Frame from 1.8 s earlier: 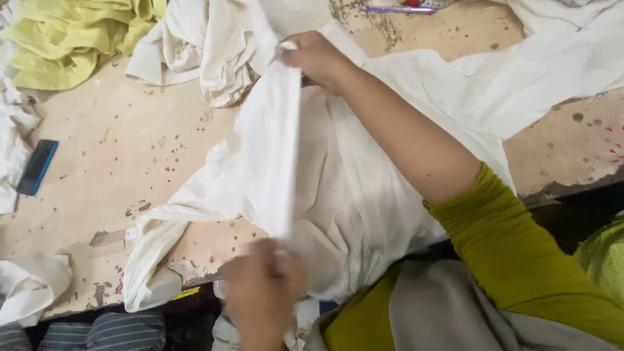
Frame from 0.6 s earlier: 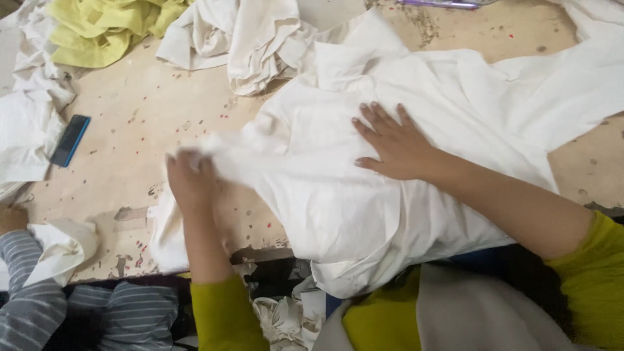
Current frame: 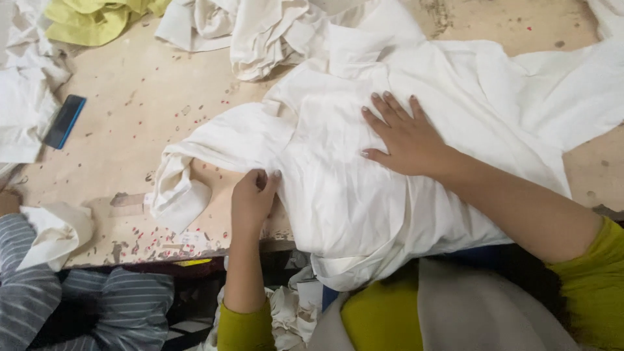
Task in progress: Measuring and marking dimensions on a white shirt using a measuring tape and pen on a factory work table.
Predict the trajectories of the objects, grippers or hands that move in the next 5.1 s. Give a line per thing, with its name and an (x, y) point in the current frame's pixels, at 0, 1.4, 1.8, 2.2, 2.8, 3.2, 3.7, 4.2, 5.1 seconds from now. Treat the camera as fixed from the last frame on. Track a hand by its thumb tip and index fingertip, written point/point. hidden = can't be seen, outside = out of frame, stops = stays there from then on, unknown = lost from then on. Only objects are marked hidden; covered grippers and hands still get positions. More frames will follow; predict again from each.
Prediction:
white long-sleeved collared shirt: (390, 161) (384, 156) (384, 148) (393, 155) (393, 152) (393, 152) (395, 158) stops
left hand: (275, 173)/(268, 184) (374, 242)/(377, 237) (428, 255)/(427, 237) (373, 85)/(384, 70) (370, 63)/(378, 52) (372, 64)/(374, 58) (376, 70)/(374, 69) (382, 110)/(386, 87) (386, 111)/(387, 87)
right hand: (361, 151)/(364, 113) (381, 84)/(386, 71) (375, 73)/(382, 66) (380, 67)/(384, 61) (390, 62)/(390, 58) (390, 62)/(390, 59) (381, 75)/(394, 69) (400, 126)/(393, 91) (397, 259)/(388, 242)

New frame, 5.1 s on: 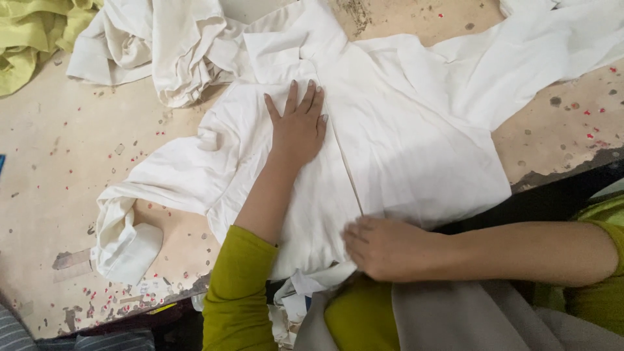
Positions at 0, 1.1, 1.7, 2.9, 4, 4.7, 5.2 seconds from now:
left hand: (323, 116)/(320, 91) (320, 122)/(318, 91) (334, 144)/(322, 88) (335, 165)/(323, 91) (262, 167)/(263, 155) (205, 214)/(202, 215) (203, 219)/(193, 208)
right hand: (360, 262)/(349, 247) (351, 270)/(367, 271) (356, 268)/(373, 273) (491, 129)/(519, 90) (331, 158)/(331, 158) (338, 151)/(344, 160) (340, 152)/(347, 161)

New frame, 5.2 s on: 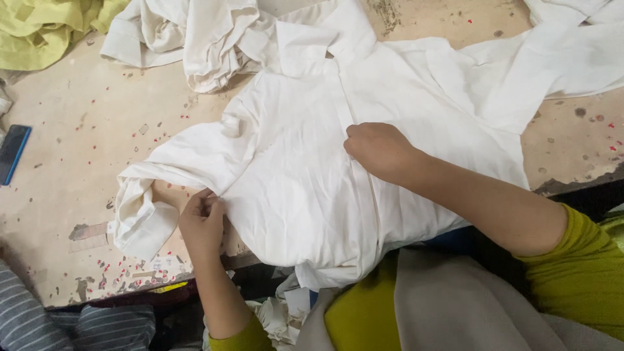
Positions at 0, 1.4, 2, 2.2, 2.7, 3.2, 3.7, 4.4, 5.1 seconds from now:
yellow multicolored measuring tape: hidden hidden (319, 128) (318, 129) (316, 127) (313, 127) (320, 127) (345, 213) (427, 206)
purple pen: (397, 2) (397, 2) (397, 2) (397, 2) outside outside outside stops
left hand: (221, 202)/(212, 191) (211, 195)/(178, 177) (304, 165)/(301, 120) (300, 163)/(302, 121) (299, 169)/(305, 140) (302, 167)/(306, 139) (297, 168)/(307, 138) (287, 227)/(283, 232) (398, 201)/(422, 164)

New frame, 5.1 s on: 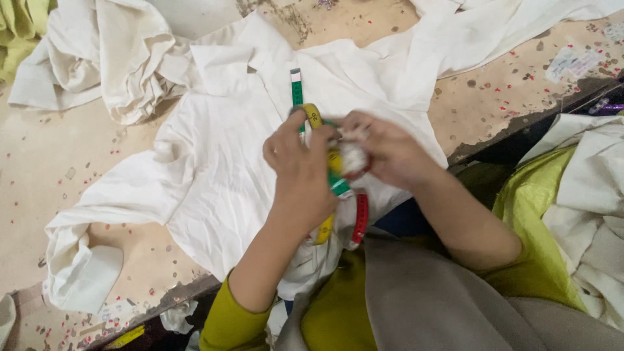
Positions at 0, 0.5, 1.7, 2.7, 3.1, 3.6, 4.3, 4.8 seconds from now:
white long-sleeved collared shirt: (293, 151) (293, 151) (282, 140) (283, 142) (284, 149) (287, 150) (283, 155) (278, 147)
yellow multicolored measuring tape: (333, 171) (363, 233) (309, 171) (318, 182) (319, 183) (316, 177) (318, 175) (320, 172)
left hand: (326, 181)/(333, 140) (285, 168)/(292, 157) (291, 148)/(273, 106) (175, 165)/(173, 149) (157, 197)/(153, 197) (145, 190)/(140, 196) (146, 196)/(136, 195) (251, 199)/(236, 191)
right hand: (358, 127)/(351, 132) (466, 68)/(469, 59) (385, 76)/(398, 69) (260, 146)/(261, 137) (261, 145)/(263, 138) (259, 144)/(263, 138) (273, 93)/(269, 95) (251, 59)/(256, 64)

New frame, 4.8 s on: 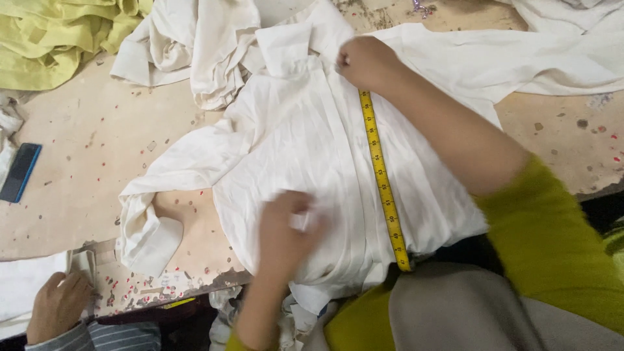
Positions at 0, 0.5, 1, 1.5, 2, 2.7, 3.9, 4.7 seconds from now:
white long-sleeved collared shirt: (346, 161) (347, 162) (346, 164) (355, 165) (347, 153) (344, 148) (344, 152) (348, 154)
yellow multicolored measuring tape: (386, 195) (380, 188) (379, 195) (382, 185) (379, 174) (378, 176) (379, 183) (378, 187)
left hand: (319, 214)/(305, 203) (351, 218)/(349, 222) (355, 218)/(358, 205) (314, 75)/(324, 64) (310, 61)/(317, 51) (307, 58)/(319, 53) (360, 246)/(344, 224) (364, 257)/(362, 227)
right hand: (339, 71)/(342, 76) (323, 60)/(331, 59) (322, 74)/(332, 70) (331, 71)/(331, 66) (330, 62)/(330, 59) (333, 58)/(328, 57) (321, 68)/(329, 60) (320, 67)/(329, 61)

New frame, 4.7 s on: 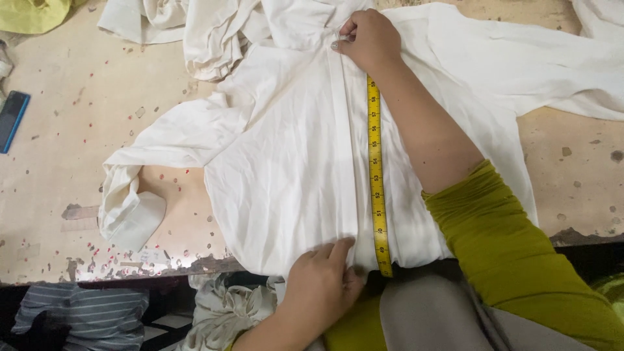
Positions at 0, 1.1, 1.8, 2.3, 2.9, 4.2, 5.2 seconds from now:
white long-sleeved collared shirt: (349, 151) (354, 155) (358, 162) (358, 162) (354, 172) (348, 159) (342, 157)
yellow multicolored measuring tape: (377, 190) (381, 190) (391, 209) (393, 207) (390, 233) (354, 257) (367, 249)
left hand: (347, 273)/(350, 241) (351, 159)/(339, 101) (355, 163)/(342, 104) (358, 165)/(343, 103) (340, 157)/(333, 109) (198, 162)/(195, 160) (201, 170)/(194, 165)
right hand: (331, 45)/(343, 38) (332, 46)/(343, 39) (373, 155)/(378, 139) (616, 92)/(588, 83) (474, 150)/(455, 156) (218, 169)/(213, 171) (215, 136)/(230, 142)

